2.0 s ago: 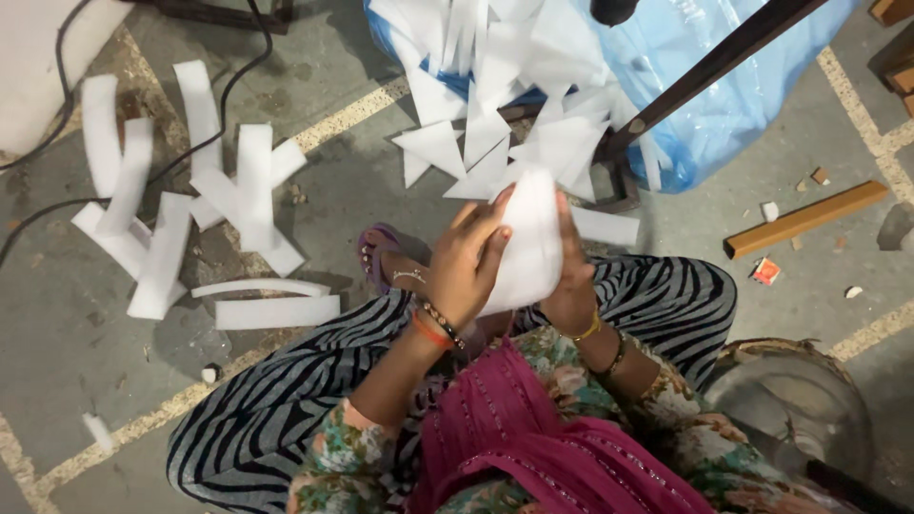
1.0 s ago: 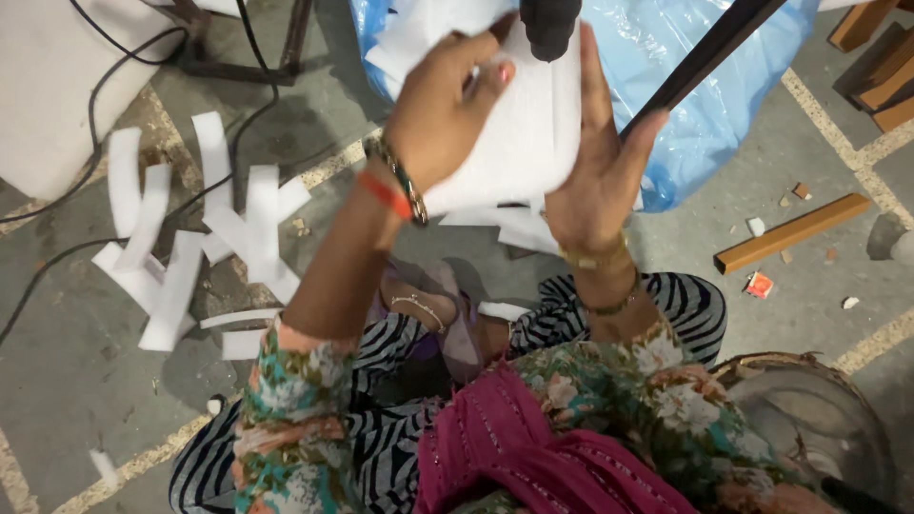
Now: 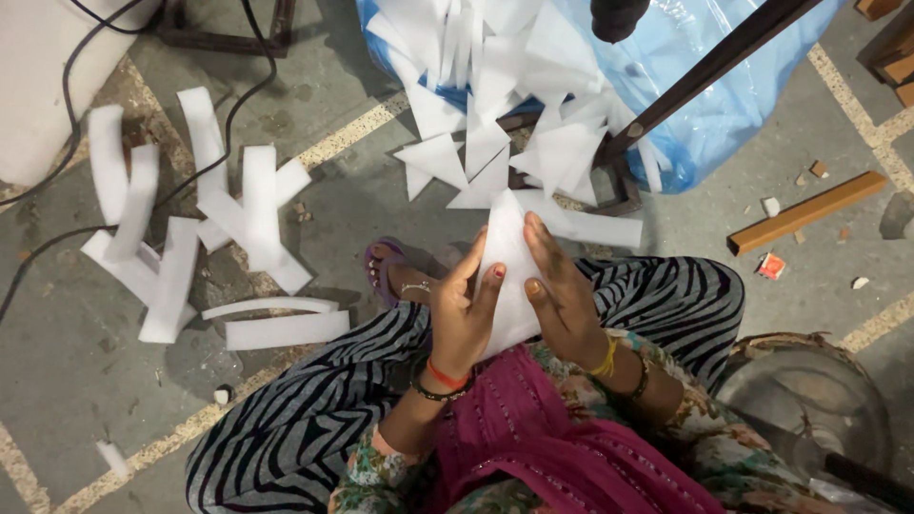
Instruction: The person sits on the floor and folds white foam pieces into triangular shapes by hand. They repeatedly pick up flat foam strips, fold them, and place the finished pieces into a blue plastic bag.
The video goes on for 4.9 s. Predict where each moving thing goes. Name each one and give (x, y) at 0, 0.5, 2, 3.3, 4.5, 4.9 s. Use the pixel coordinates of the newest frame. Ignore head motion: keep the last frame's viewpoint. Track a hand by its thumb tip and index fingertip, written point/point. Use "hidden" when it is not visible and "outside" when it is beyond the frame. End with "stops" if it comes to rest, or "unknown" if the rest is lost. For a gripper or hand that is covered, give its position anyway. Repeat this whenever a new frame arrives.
white folded foam corner cap: (508, 274) (521, 286) (520, 245) hidden hidden hidden
white foam strip: (593, 228) (593, 228) (593, 228) (593, 228) (428, 279) (454, 288)
white foam triangle: (540, 207) (540, 207) (540, 207) (540, 207) (460, 251) (495, 248)
left hand: (502, 266)/(490, 228) (504, 275)/(493, 239) (532, 295)/(487, 226) (486, 292)/(472, 275) (391, 234)/(417, 246) (435, 230)/(464, 235)
right hand: (531, 280)/(528, 228) (573, 262)/(534, 208) (533, 263)/(547, 228) (849, 203)/(866, 173) (474, 269)/(461, 231) (502, 247)/(501, 205)

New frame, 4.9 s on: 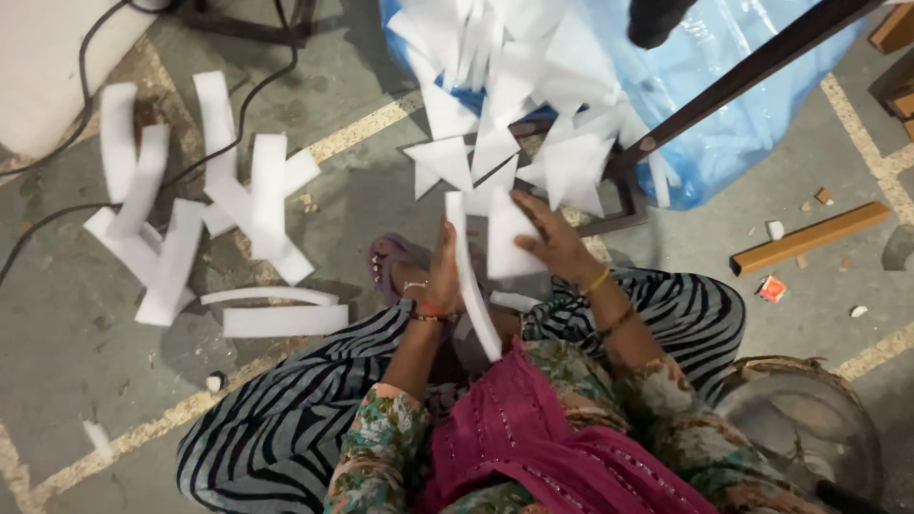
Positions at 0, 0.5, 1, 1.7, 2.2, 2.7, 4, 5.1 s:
white foam strip: (466, 278) (489, 290) (473, 296) (461, 291) (468, 276) (472, 280) (476, 274) (480, 287)
white foam triangle: (510, 240) (507, 244) (494, 248) (493, 248) (501, 240) (504, 240) (511, 247) (511, 256)
left hand: (447, 220)/(475, 227) (486, 242)/(485, 221) (474, 233)/(449, 202) (453, 234)/(450, 205) (465, 250)/(463, 199) (464, 235)/(462, 193) (464, 247)/(458, 201) (478, 255)/(470, 208)
right hand: (514, 241)/(515, 199) (508, 254)/(513, 207) (494, 265)/(516, 221) (509, 273)/(503, 222) (513, 263)/(509, 214) (516, 260)/(516, 210) (528, 274)/(527, 220) (521, 288)/(520, 217)

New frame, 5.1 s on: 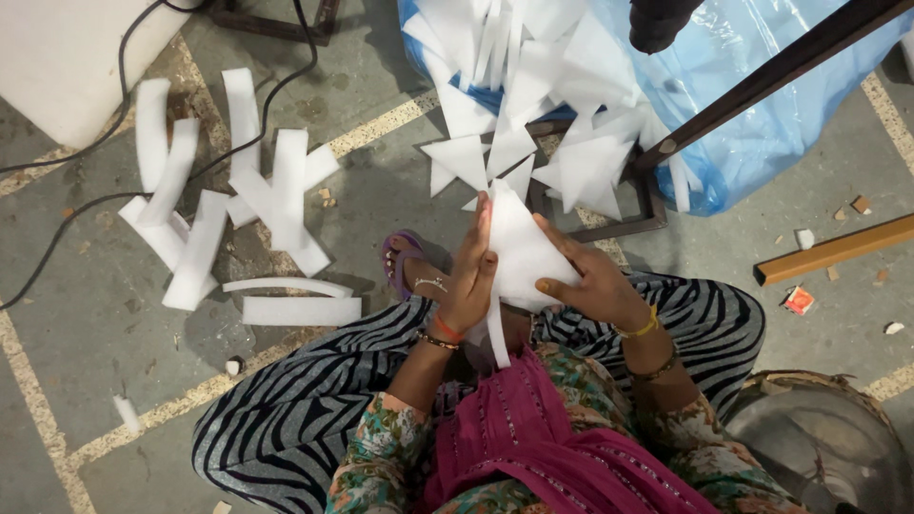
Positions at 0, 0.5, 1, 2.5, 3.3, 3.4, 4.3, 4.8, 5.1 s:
white foam strip: (494, 283) (495, 281) (501, 279) (501, 288) (516, 278) (520, 262) (579, 110) (537, 216) (489, 256)
white foam triangle: (527, 254) (528, 249) (532, 247) (533, 258) (553, 245) (559, 233) (639, 23) (572, 171) (517, 218)
left hand: (493, 251)/(486, 205) (516, 251)/(489, 195) (507, 257)/(490, 193) (504, 255)/(487, 201) (471, 232)/(517, 176) (477, 215)/(527, 162) outside (538, 180)/(517, 98) (504, 231)/(465, 173)
right hand: (535, 287)/(537, 215) (530, 277)/(535, 208) (538, 267)/(541, 211) (536, 282)/(545, 232) (555, 264)/(564, 218) (563, 251)/(575, 203) (650, 13)/outside (577, 206)/(585, 143) (524, 248)/(520, 197)

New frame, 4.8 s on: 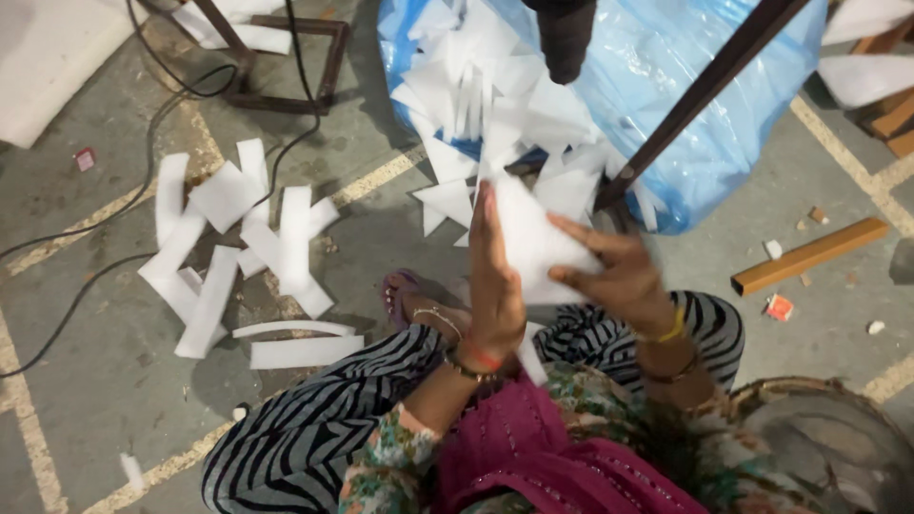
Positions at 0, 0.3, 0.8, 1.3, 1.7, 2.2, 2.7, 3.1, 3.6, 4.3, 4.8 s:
white foam strip: (514, 293) (476, 327) (419, 333) (447, 344) (433, 327) (428, 324) (428, 332) (396, 320) (444, 305) (451, 340) (451, 341)
white foam triangle: (543, 251) (500, 289) (443, 293) (461, 297) (399, 285) (395, 286) (393, 288) (368, 291) (474, 288) (478, 361) (473, 362)
white foam triangle: (568, 196) (568, 196) (568, 196) (568, 196) (558, 231) (548, 240) (531, 250) (418, 415) (459, 312) (423, 322) (418, 327)
left hand: (509, 266)/(487, 192) (486, 306)/(448, 253) (411, 300)/(422, 292) (430, 309)/(453, 306) (391, 309)/(435, 303) (392, 306)/(432, 299) (387, 306)/(431, 301) (362, 314)/(401, 297) (465, 313)/(447, 285) (444, 300)/(426, 252) (445, 300)/(426, 256)
right hand: (552, 279)/(555, 223) (510, 315)/(504, 266) (564, 241)/(538, 232) (552, 248)/(573, 211) (576, 254)/(574, 236) (549, 249)/(588, 220) (525, 258)/(531, 252) (442, 379)/(430, 376) (488, 312)/(482, 292) (477, 333)/(482, 267) (485, 342)/(480, 280)

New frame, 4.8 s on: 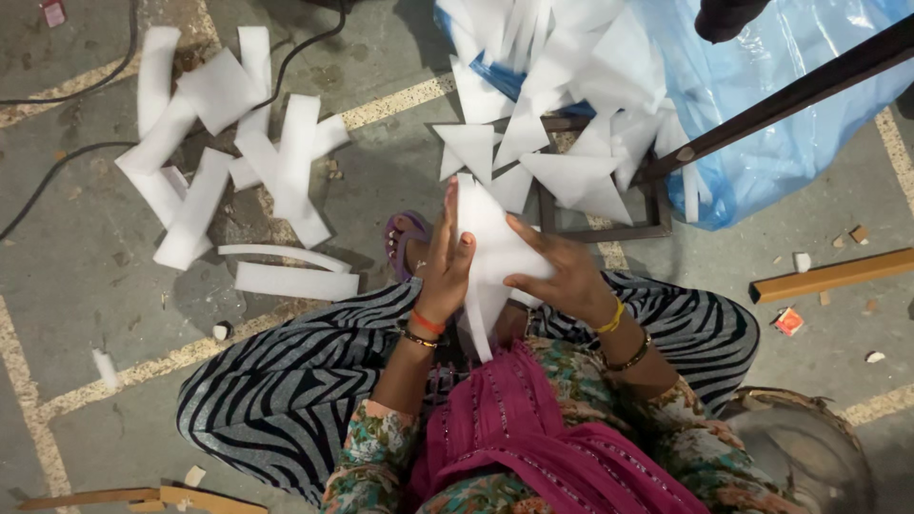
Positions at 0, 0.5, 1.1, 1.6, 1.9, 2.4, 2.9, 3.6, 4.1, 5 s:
white foam strip: (470, 278) (475, 277) (479, 284) (485, 286) (490, 286) (499, 284) (528, 264) (615, 143) (553, 257) (548, 257)
white foam triangle: (490, 303) (497, 313) (502, 317) (504, 318) (515, 318) (525, 313) (552, 295) (658, 176) (579, 285) (574, 310)
white foam triangle: (503, 243) (510, 256) (518, 255) (520, 257) (528, 254) (545, 251) (586, 225) (724, 57) (664, 190) (580, 215)
left hand: (470, 235)/(453, 185) (471, 244)/(460, 194) (477, 251)/(467, 194) (488, 247)/(476, 198) (472, 257)/(480, 191) (474, 245)/(498, 185) (500, 217)/(541, 160) outside (562, 217)/(552, 133) (557, 256)/(560, 200)
right hand: (504, 285)/(511, 219) (514, 289)/(518, 229) (522, 291)/(525, 231) (522, 298)/(526, 236) (529, 293)/(534, 236) (533, 283)/(544, 225) (561, 260)/(579, 208) (693, 80)/outside (580, 258)/(601, 188) (537, 272)/(562, 190)

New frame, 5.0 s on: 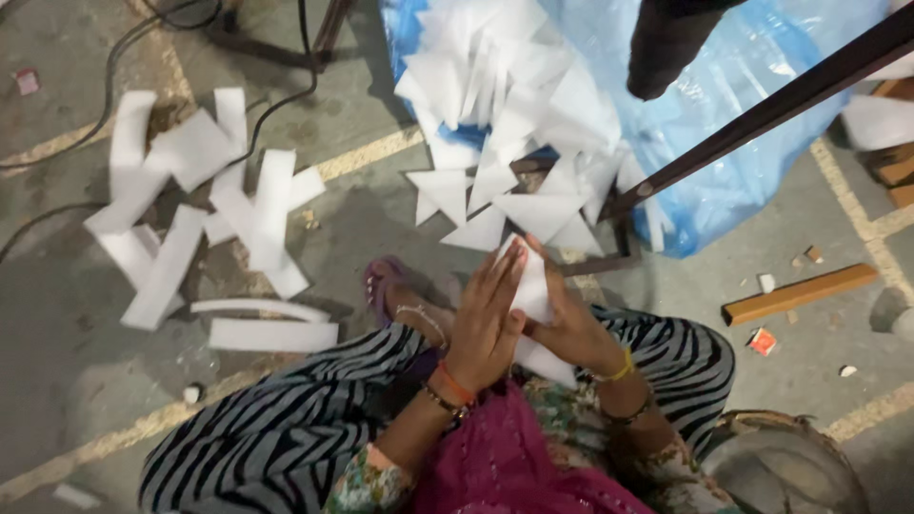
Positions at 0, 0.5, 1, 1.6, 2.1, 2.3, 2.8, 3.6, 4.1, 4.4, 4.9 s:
white foam strip: (517, 307) (526, 161) (506, 203) (539, 243) (512, 258) (512, 264) (530, 263) (578, 188) (610, 146) (567, 239) (514, 292)
white foam triangle: (546, 360) (506, 223) (451, 251) (482, 268) (482, 275) (486, 277) (501, 271) (534, 198) (548, 163) (532, 250) (491, 290)
white foam triangle: (533, 286) (562, 214) (482, 273) (510, 231) (500, 250) hidden hidden hidden hidden hidden hidden
left hand: (524, 308)/(526, 251) (458, 265)/(433, 247) (440, 265)/(429, 237) (474, 271)/(451, 227) (484, 287)/(466, 234) (483, 287)/(468, 237) (494, 276)/(489, 226) (531, 189)/(545, 130) (550, 92)/(528, 77) (523, 241)/(510, 178) (491, 299)/(465, 253)
right hand: (508, 320)/(528, 239) (568, 240)/(590, 239) (543, 256)/(561, 231) (525, 276)/(552, 227) (517, 290)/(522, 243) (516, 292)/(516, 247) (535, 287)/(532, 249) (627, 202)/(584, 161) (736, 133)/(614, 68) (559, 266)/(570, 197) (519, 293)/(520, 249)

